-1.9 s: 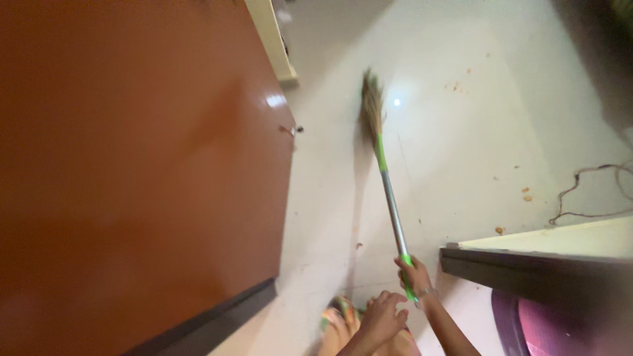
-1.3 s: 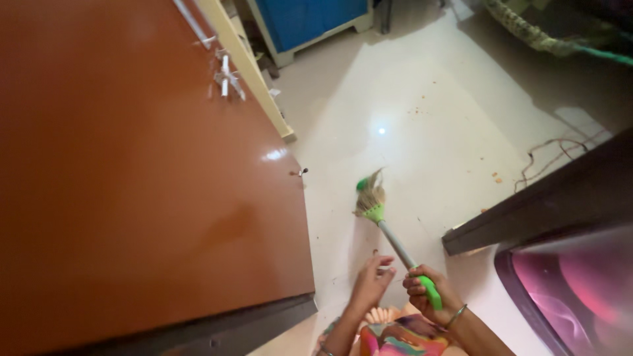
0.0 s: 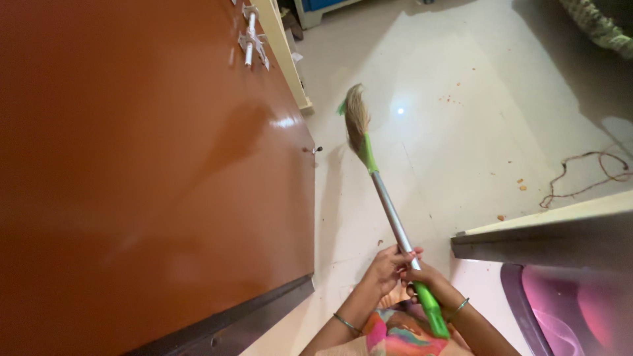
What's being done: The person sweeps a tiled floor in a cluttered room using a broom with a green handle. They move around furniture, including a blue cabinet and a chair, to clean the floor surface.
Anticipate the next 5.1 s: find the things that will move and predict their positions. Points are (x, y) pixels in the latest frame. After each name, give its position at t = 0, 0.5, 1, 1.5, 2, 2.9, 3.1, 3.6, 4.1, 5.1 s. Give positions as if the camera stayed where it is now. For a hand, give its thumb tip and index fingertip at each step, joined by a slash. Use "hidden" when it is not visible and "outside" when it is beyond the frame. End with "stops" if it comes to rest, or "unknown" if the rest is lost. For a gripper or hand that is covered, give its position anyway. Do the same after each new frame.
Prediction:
grass broom with green handle: (379, 183) (389, 147) (404, 66) (398, 8) outside outside outside outside outside outside
green string scrap: (341, 108) (341, 108) (341, 108) hidden hidden hidden (329, 16) (338, 166) stops
left hand: (412, 254)/(417, 250) (420, 203)/(423, 202) (440, 101)/(439, 106) (439, 28)/(439, 35) outside outside outside outside outside outside
right hand: (407, 275)/(403, 271) (419, 212)/(419, 211) (438, 117)/(438, 121) (439, 49)/(439, 53) outside outside outside outside outside outside

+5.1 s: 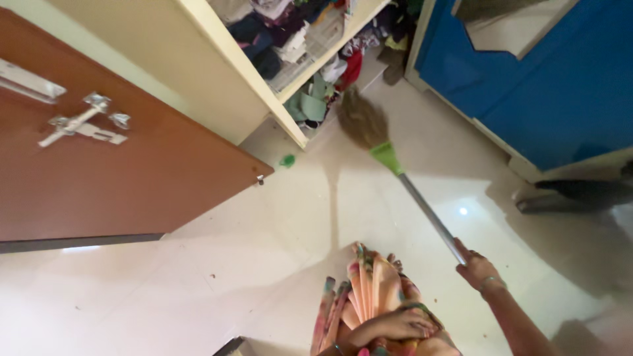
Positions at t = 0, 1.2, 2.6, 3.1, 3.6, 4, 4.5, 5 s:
grass broom with green handle: (405, 179) (387, 257) (425, 200) (414, 182) (360, 267) (423, 238) (497, 220) (412, 270)
left hand: (430, 334)/(436, 332) outside/(404, 355) (414, 332)/(419, 324) (413, 344)/(413, 344) outside outside outside outside
right hand: (456, 266)/(454, 233) (448, 352)/(442, 315) (471, 297)/(475, 264) (436, 237)/(443, 226) (418, 332)/(413, 308) (469, 335)/(475, 310) (502, 283)/(514, 266) (471, 337)/(460, 306)

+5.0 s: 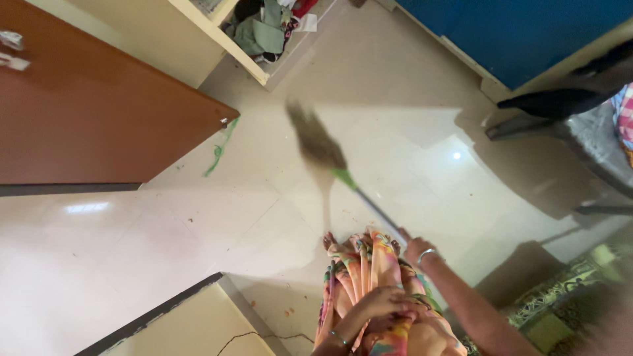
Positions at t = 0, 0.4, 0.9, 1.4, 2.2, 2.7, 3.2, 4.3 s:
grass broom with green handle: (358, 192) (360, 200) (477, 180) (384, 221) (420, 142) (347, 184) (411, 158) (394, 236)
left hand: (405, 306)/(407, 295) (401, 277)/(404, 268) (410, 276)/(415, 267) (406, 256)/(412, 248) (404, 275)/(409, 267) (396, 257)/(401, 249) (397, 260)/(404, 253) (369, 316)/(373, 310)
right hand: (409, 250)/(403, 223) (443, 271)/(433, 245) (477, 257)/(493, 235) (438, 296)/(428, 262) (429, 206)/(439, 184) (416, 238)/(400, 214) (431, 229)/(439, 205) (427, 305)/(431, 274)

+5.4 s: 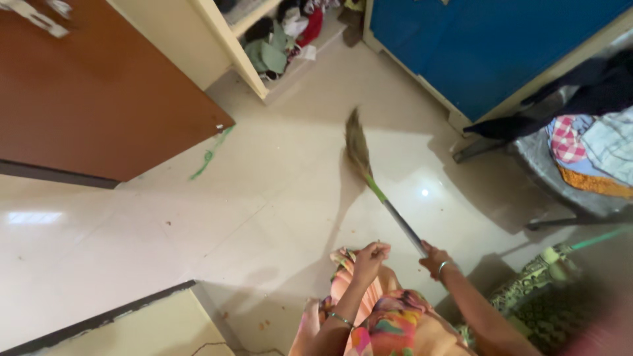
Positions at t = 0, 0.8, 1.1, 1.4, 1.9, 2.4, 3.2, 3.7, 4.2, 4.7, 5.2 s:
grass broom with green handle: (386, 203) (395, 203) (390, 200) (388, 200) (348, 219) (387, 120) (416, 85) (385, 77) (360, 69) (356, 87) (365, 96)
left hand: (384, 252)/(389, 247) (385, 253)/(392, 248) (372, 245)/(378, 239) (364, 240)/(369, 234) (369, 242)/(375, 237) (380, 205)/(383, 200) (383, 162)/(384, 160) (343, 103)/(346, 103) (316, 72)/(321, 73) (311, 80)/(314, 82) (337, 98)/(339, 101)
right hand: (421, 262)/(424, 241) (429, 259)/(432, 239) (423, 258)/(426, 237) (421, 257)/(424, 237) (412, 260)/(401, 239) (418, 184)/(421, 169) (421, 129)/(418, 132) (386, 117)/(385, 124) (339, 109)/(348, 118) (315, 116)/(329, 126) (340, 129)/(343, 131)

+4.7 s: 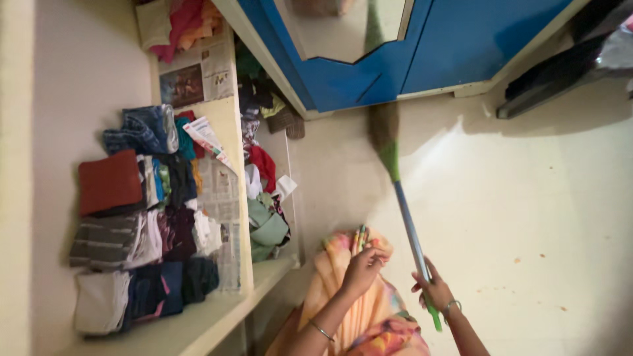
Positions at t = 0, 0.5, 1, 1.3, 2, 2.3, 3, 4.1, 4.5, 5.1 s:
grass broom with green handle: (400, 193) (371, 164) (370, 176) (365, 157) (403, 156) (417, 182) (387, 224) (425, 232) (432, 251) (434, 218)
left hand: (383, 259)/(387, 256) (382, 214)/(385, 212) (393, 238)/(400, 231) (396, 229)/(401, 221) (369, 196)/(371, 187) (383, 204)/(385, 199) (392, 212)/(395, 210) (391, 206)/(393, 203) (400, 207)/(406, 205) (406, 250)/(414, 248)
right hand: (414, 272)/(426, 257) (391, 216)/(394, 213) (387, 218)/(392, 211) (376, 193)/(383, 184) (399, 186)/(404, 189) (408, 215)/(413, 218) (406, 241)/(415, 236) (411, 272)/(423, 268) (408, 281)/(424, 276) (405, 250)/(409, 244)

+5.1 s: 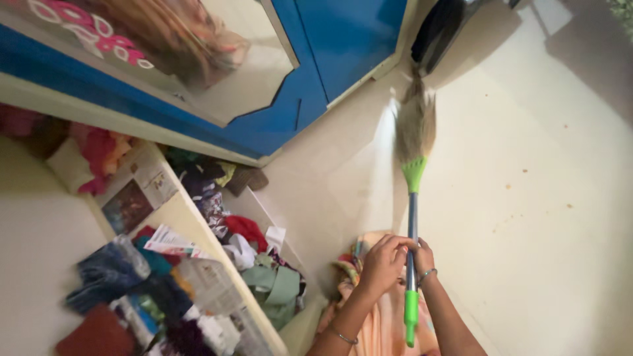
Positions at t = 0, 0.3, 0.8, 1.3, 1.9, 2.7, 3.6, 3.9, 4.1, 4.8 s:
grass broom with green handle: (413, 200) (404, 203) (421, 221) (492, 251) (411, 260) (467, 251) (449, 135) (510, 159) (551, 168) (527, 68)
left hand: (403, 249)/(409, 243) (409, 297)/(395, 268) (419, 341)/(420, 324) (412, 332)/(417, 333) outside (390, 342)/(394, 346) (411, 231)/(411, 225) (434, 208)/(437, 204) (459, 188)/(462, 184) (473, 29)/(472, 28)
right hand: (409, 240)/(409, 232) (393, 259)/(399, 244) (414, 275)/(416, 260) (434, 290)/(437, 276) (403, 314)/(398, 297) (410, 300)/(410, 292) (440, 198)/(432, 192) (491, 203)/(485, 196) (498, 207)/(493, 201) (512, 123)/(504, 121)

